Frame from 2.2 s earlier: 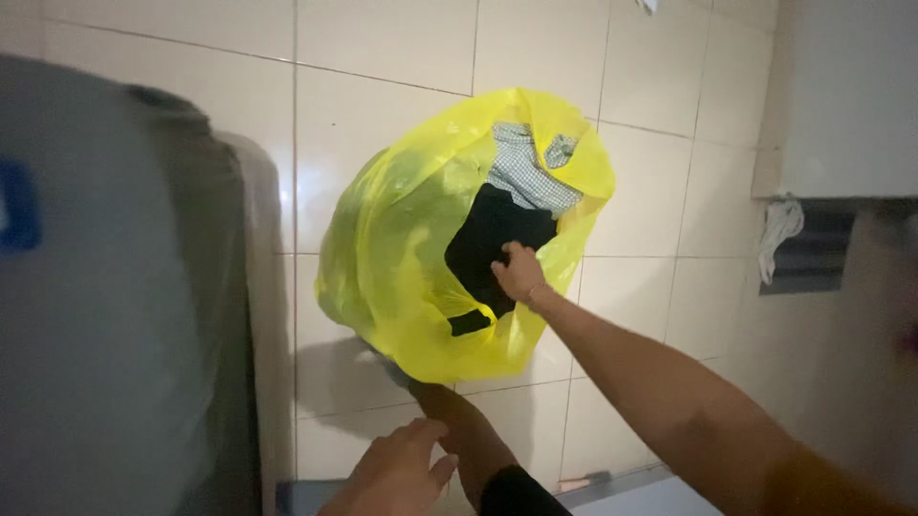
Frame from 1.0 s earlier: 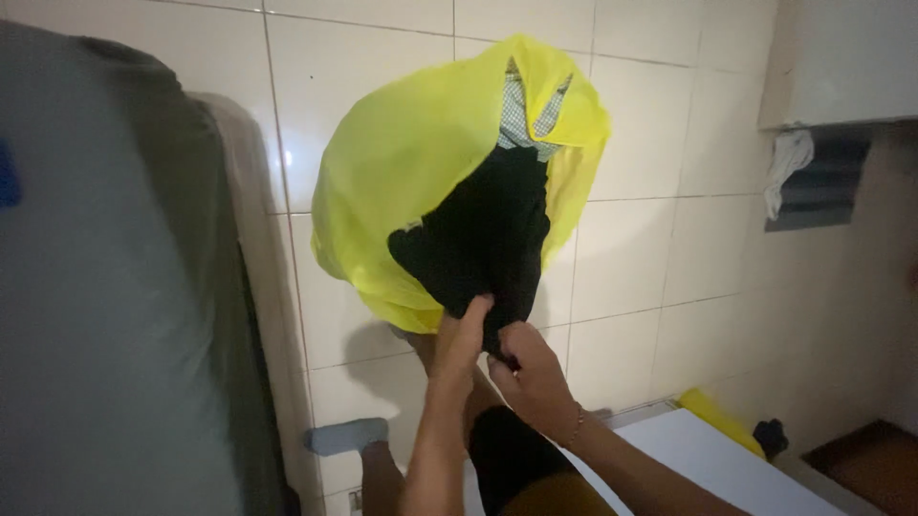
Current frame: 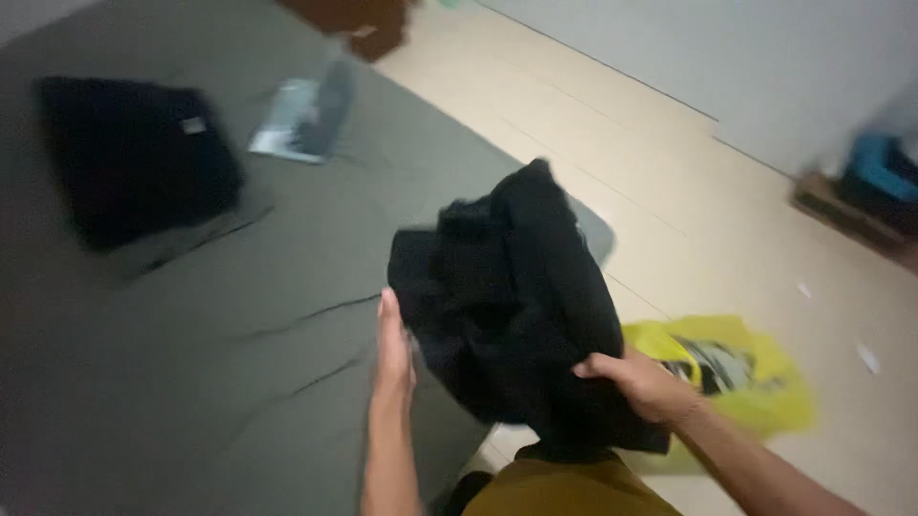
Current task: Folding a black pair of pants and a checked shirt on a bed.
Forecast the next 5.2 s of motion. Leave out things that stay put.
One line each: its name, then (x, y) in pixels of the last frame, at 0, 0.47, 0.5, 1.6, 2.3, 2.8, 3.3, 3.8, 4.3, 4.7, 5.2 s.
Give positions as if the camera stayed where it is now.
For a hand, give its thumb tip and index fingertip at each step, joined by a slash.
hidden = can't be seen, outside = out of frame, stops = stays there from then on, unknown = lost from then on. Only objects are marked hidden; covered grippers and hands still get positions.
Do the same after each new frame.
black pants: (514, 312) (395, 349) (393, 345) (415, 443) (402, 409) (395, 423) (407, 422) (396, 432) (391, 435) (382, 432) (376, 428)
left hand: (385, 296)/(392, 287) (310, 358)/(318, 334) (313, 364)/(314, 336) (359, 384)/(381, 370) (326, 445)/(314, 429) (339, 368)/(333, 349) (364, 403)/(328, 406) (359, 394)/(358, 382) (359, 372)/(348, 354) (334, 358)/(325, 352) (337, 347)/(330, 335)
right hand: (585, 362)/(573, 364) (461, 304)/(459, 291) (456, 296)/(454, 285) (377, 419)/(370, 404) (425, 320)/(406, 305) (398, 351)/(373, 334) (393, 378)/(379, 368) (375, 376)/(365, 362) (361, 357)/(357, 339) (332, 360)/(341, 346) (364, 375)/(317, 335)

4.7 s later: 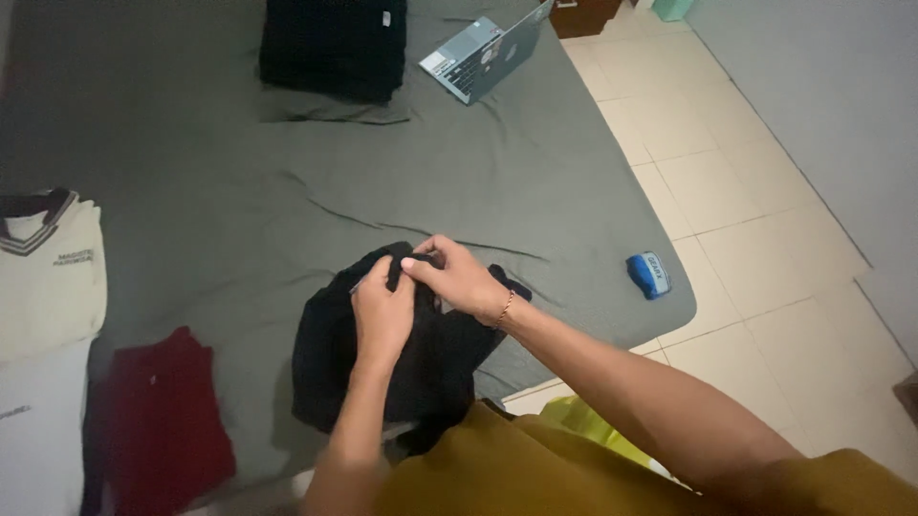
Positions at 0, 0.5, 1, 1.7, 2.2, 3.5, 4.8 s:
black pants: (413, 351) (410, 345) (399, 301) (427, 182) (449, 28) (377, 91) (422, 198)
left hand: (410, 263)/(400, 256) (416, 255)/(411, 244) (357, 312)/(316, 296) (291, 20)/outside outside outside (223, 172)/(188, 182)
right hand: (408, 263)/(415, 259) (425, 293)/(408, 235) (445, 204)/(452, 192) outside outside (476, 217)/(464, 195) (491, 119)/(499, 110)

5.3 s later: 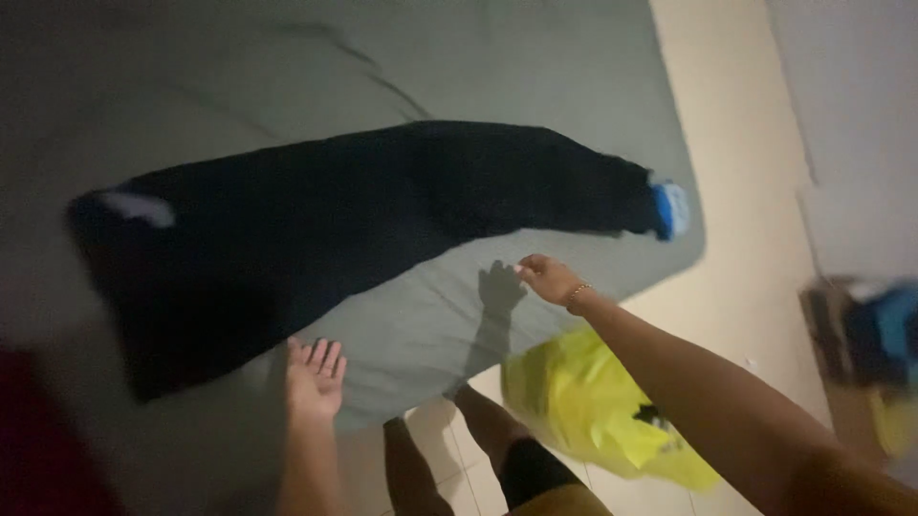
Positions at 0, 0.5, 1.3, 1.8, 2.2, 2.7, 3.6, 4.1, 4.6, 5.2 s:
black pants: (359, 212) (359, 212) (436, 256) (403, 275) (417, 271) (393, 260) (455, 287) (453, 273) (452, 274) (443, 274)
left hand: (295, 348)/(304, 346) (450, 330)/(434, 329) (597, 246)/(572, 250) (580, 229)/(544, 232) (618, 207)/(614, 188) (567, 207)/(543, 189) (533, 152)/(523, 149) (540, 142)/(531, 148) (532, 152)/(519, 150) (534, 141)/(534, 141)
right hand: (517, 270)/(520, 267) (590, 285)/(574, 281) (620, 229)/(609, 219) (601, 242)/(588, 231) (589, 265)/(583, 251) (596, 243)/(601, 254) (614, 253)/(610, 245) (606, 265)/(601, 257) (621, 252)/(620, 242) (599, 248)/(602, 263)

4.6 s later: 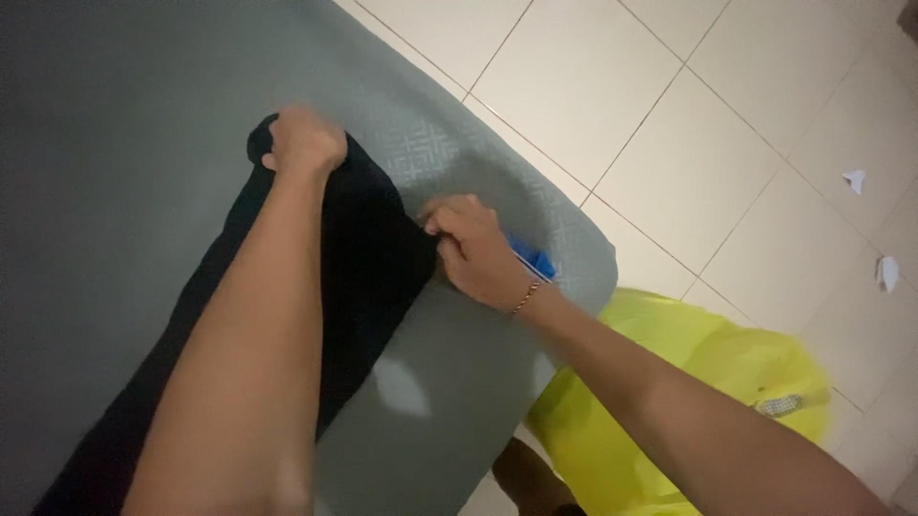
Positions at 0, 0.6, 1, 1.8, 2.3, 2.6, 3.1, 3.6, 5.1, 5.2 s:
black pants: (333, 315) (315, 323) (311, 330) (309, 325) (310, 327) (284, 319) (261, 313) (271, 286) (278, 385) (279, 398)
left hand: (328, 134)/(317, 138) (301, 131)/(309, 127) (340, 142)/(307, 106) (375, 179)/(372, 167) (382, 180)/(381, 172) (297, 171)/(317, 152) (251, 133)/(278, 132) (259, 141)/(285, 138) (325, 368)/(274, 365) (335, 355)/(285, 350)
right hand: (449, 239)/(434, 232) (435, 237)/(463, 244) (442, 215)/(464, 219) (377, 193)/(382, 163) (392, 190)/(395, 187) (392, 202)/(378, 194) (414, 246)/(418, 256) (429, 250)/(398, 235) (484, 171)/(512, 162) (478, 159)/(509, 150)

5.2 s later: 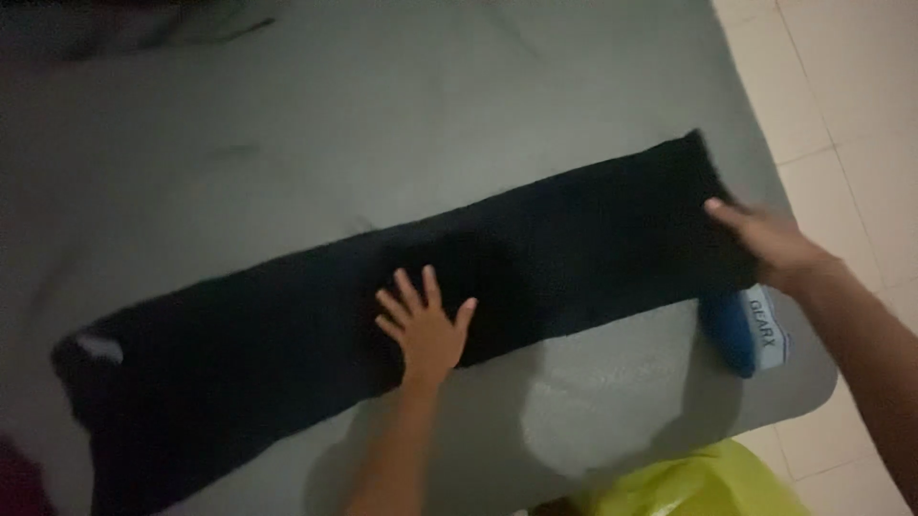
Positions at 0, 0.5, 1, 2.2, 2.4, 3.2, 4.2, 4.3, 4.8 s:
black pants: (394, 308) (335, 330) (333, 323) (316, 325) (283, 347) (329, 329) (303, 335) (303, 335) (333, 323)
left hand: (463, 300)/(420, 272) (363, 307)/(395, 287) (366, 323)/(347, 313) (360, 351)/(335, 328) (324, 353)/(308, 325) (237, 389)/(225, 373) (343, 365)/(308, 332) (345, 342)/(305, 309) (330, 354)/(289, 319)
right hand: (712, 202)/(718, 212) (475, 277)/(491, 231) (373, 389)/(370, 347) (361, 405)/(359, 400) (311, 451)/(311, 429) (385, 384)/(381, 352) (424, 324)/(423, 280) (413, 303)/(412, 259) (488, 266)/(541, 247)

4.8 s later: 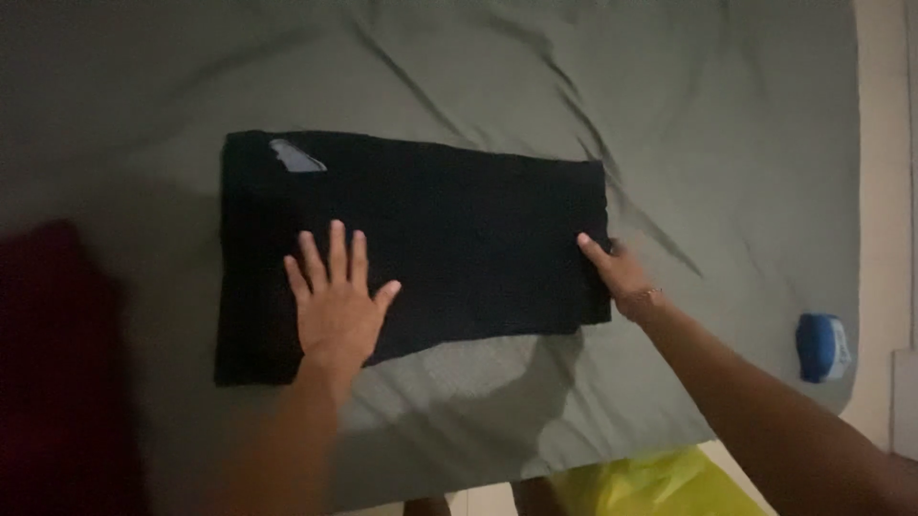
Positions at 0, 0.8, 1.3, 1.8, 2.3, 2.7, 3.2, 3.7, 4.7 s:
black pants: (404, 251) (358, 270) (310, 268) (260, 238) (260, 238) (260, 238) (303, 222) (303, 272) (91, 119)
left hand: (392, 284)/(357, 233) (350, 264)/(359, 248) (206, 261)/(282, 261) (269, 271)/(222, 267) (267, 304)/(255, 289) (285, 328)/(238, 363) (340, 299)/(350, 305) (271, 331)/(285, 332) outside
right hand: (578, 237)/(614, 235) (493, 285)/(532, 195) (286, 314)/(303, 223) (287, 309)/(243, 260) (296, 220)/(266, 165) (347, 283)/(335, 223) (400, 126)/(421, 106) (421, 176)/(410, 206) (129, 48)/(180, 79)

